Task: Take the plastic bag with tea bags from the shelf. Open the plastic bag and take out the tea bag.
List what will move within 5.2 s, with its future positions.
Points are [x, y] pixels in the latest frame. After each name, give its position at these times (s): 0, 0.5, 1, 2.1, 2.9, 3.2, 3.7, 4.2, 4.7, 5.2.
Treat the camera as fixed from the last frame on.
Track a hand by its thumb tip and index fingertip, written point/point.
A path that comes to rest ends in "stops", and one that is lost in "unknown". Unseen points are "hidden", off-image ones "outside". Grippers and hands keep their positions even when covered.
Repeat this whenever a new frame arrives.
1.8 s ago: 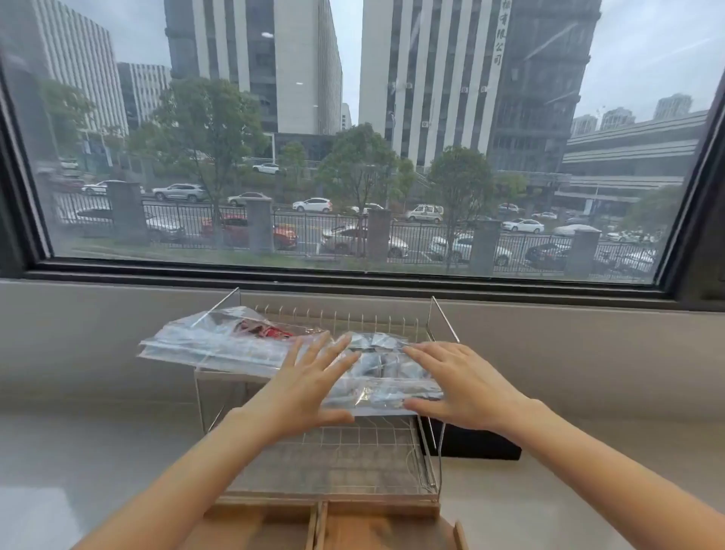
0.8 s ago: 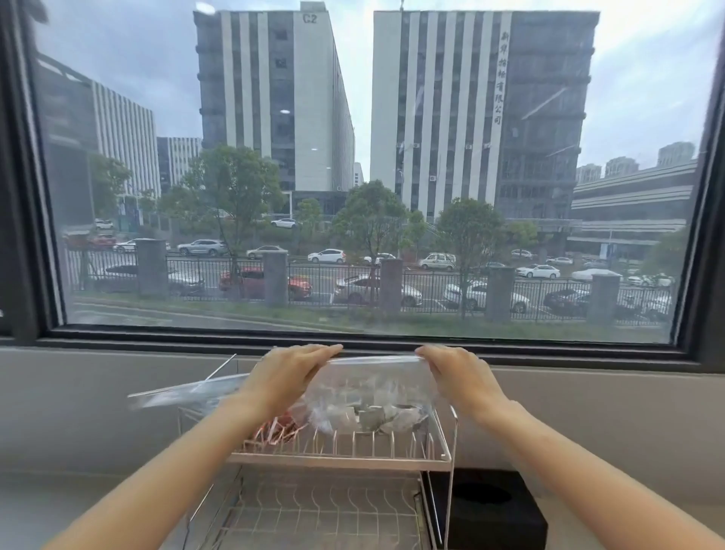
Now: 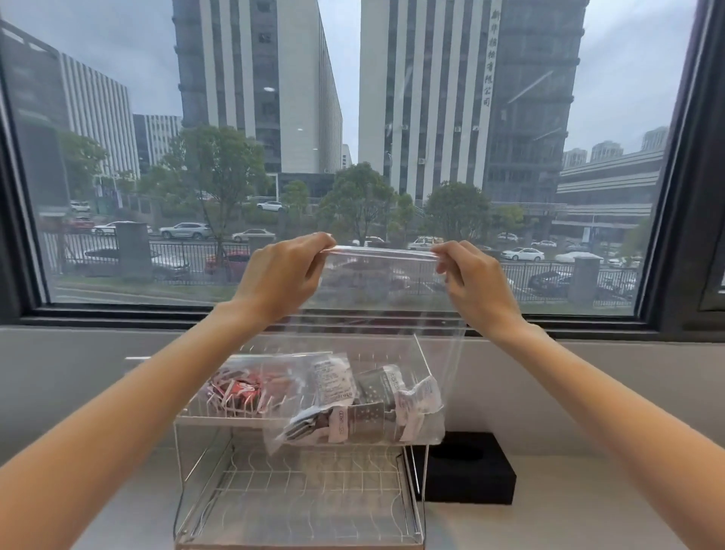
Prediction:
clear plastic zip bag: [372, 352] [374, 498] outside outside outside outside outside outside outside outside
bunch of gray and white tea bags: [368, 408] outside outside outside outside outside outside outside outside outside
left hand: [324, 248]/[331, 244] [325, 415]/[330, 410] outside outside outside outside outside outside outside outside
right hand: [446, 259]/[433, 248] [451, 410]/[435, 400] outside outside outside outside outside outside outside outside

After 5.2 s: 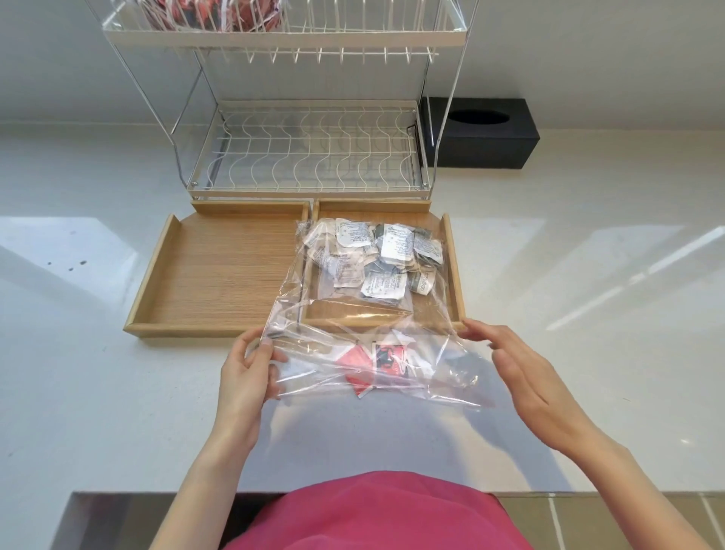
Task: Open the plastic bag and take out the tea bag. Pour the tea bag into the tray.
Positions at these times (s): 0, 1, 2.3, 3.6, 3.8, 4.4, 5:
clear plastic zip bag: [372, 312] [373, 280] [374, 234] [367, 244] [374, 251] [378, 262] [385, 233]
bunch of gray and white tea bags: [375, 259] [375, 250] [380, 331] [389, 326] [387, 309] [385, 306] [385, 244]
left hand: [269, 339]/[273, 324] [277, 279]/[285, 275] [291, 196]/[272, 189] [339, 315]/[333, 309] [338, 288]/[319, 266] [333, 340]/[324, 301] [316, 227]/[314, 224]
right hand: [483, 356]/[457, 323] [434, 310]/[427, 271] [464, 233]/[448, 220] [432, 326]/[447, 323] [441, 296]/[455, 290] [435, 345]/[444, 291] [476, 216]/[467, 217]

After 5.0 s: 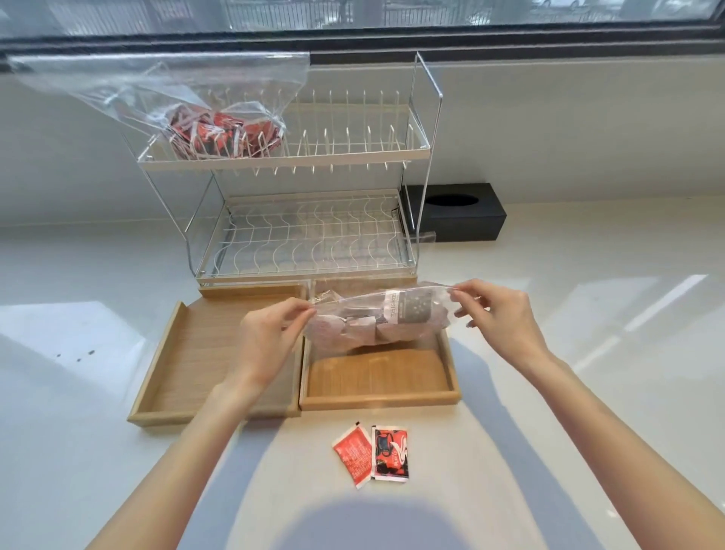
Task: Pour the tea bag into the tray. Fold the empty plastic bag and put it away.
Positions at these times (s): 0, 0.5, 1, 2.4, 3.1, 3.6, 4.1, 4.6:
clear plastic zip bag: [376, 312] [376, 276] [369, 260] [349, 179] [361, 347] [377, 399] [379, 410] [376, 377]
bunch of gray and white tea bags: [377, 320] [375, 307] [369, 307] [373, 321] stops
left hand: [314, 310]/[312, 307] [295, 242]/[301, 247] [291, 214]/[291, 226] [237, 135]/[246, 135] [295, 409]/[303, 412] [287, 360]/[288, 349] [304, 380]/[288, 352] [295, 345]/[273, 302]
right hand: [455, 293]/[447, 294] [457, 235]/[453, 243] [458, 201]/[455, 211] [473, 100]/[461, 109] [458, 377]/[444, 378] [457, 322]/[446, 321] [438, 359]/[437, 343] [453, 304]/[458, 291]

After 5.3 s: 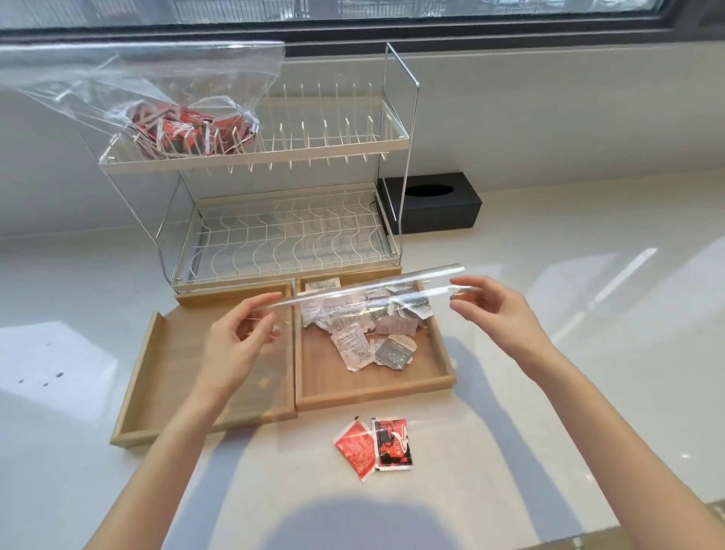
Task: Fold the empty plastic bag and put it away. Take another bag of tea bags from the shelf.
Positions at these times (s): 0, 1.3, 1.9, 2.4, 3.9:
clear plastic zip bag: [368, 335] [520, 276] [480, 275] [481, 277] [480, 270]
left hand: [276, 313]/[285, 289] [448, 226]/[442, 221] [445, 248]/[414, 230] [464, 247]/[435, 235] [228, 154]/[209, 113]
right hand: [453, 302]/[449, 282] [580, 211]/[589, 208] [508, 239]/[507, 221] [495, 252]/[490, 234] [329, 143]/[323, 98]

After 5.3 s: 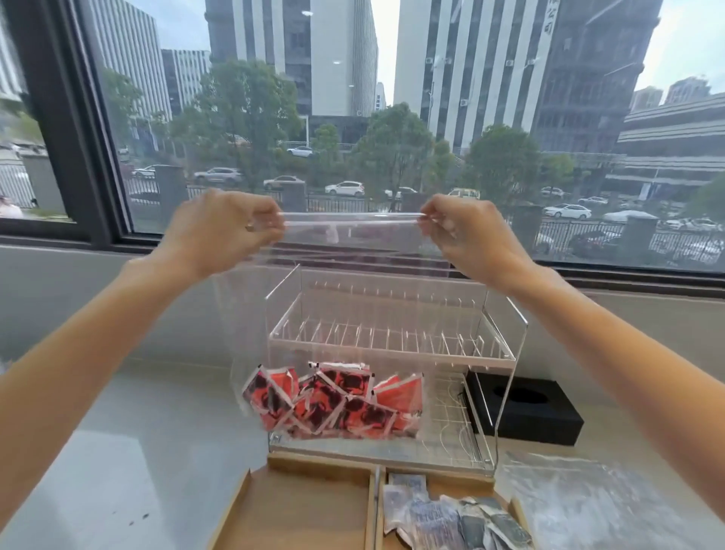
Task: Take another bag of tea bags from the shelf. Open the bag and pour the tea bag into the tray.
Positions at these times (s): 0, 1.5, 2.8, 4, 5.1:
clear zip bag of red tea bags: [334, 335] outside outside outside outside
left hand: [288, 225]/[281, 218] outside outside outside outside
right hand: [422, 220]/[420, 217] outside outside outside outside

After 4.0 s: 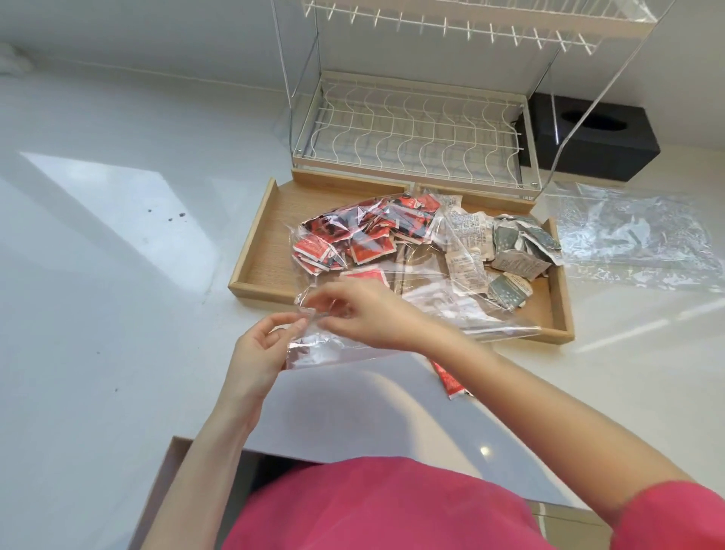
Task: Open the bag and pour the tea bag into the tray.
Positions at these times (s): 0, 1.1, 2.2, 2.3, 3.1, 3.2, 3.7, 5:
clear zip bag of red tea bags: [379, 272] [364, 271] [373, 278] [374, 274] [377, 269] [378, 268] [387, 255] [355, 134]
left hand: [307, 319]/[309, 317] [270, 303]/[278, 319] [295, 312]/[293, 321] [298, 313]/[291, 326] [289, 304]/[291, 304] [285, 302]/[288, 305] [284, 279]/[290, 264] [205, 91]/[231, 95]
right hand: [321, 313]/[305, 299] [320, 322]/[316, 322] [386, 336]/[379, 331] [382, 348]/[377, 336] [457, 304]/[453, 303] [469, 299]/[470, 313] [529, 203]/[499, 223] [476, 128]/[469, 146]

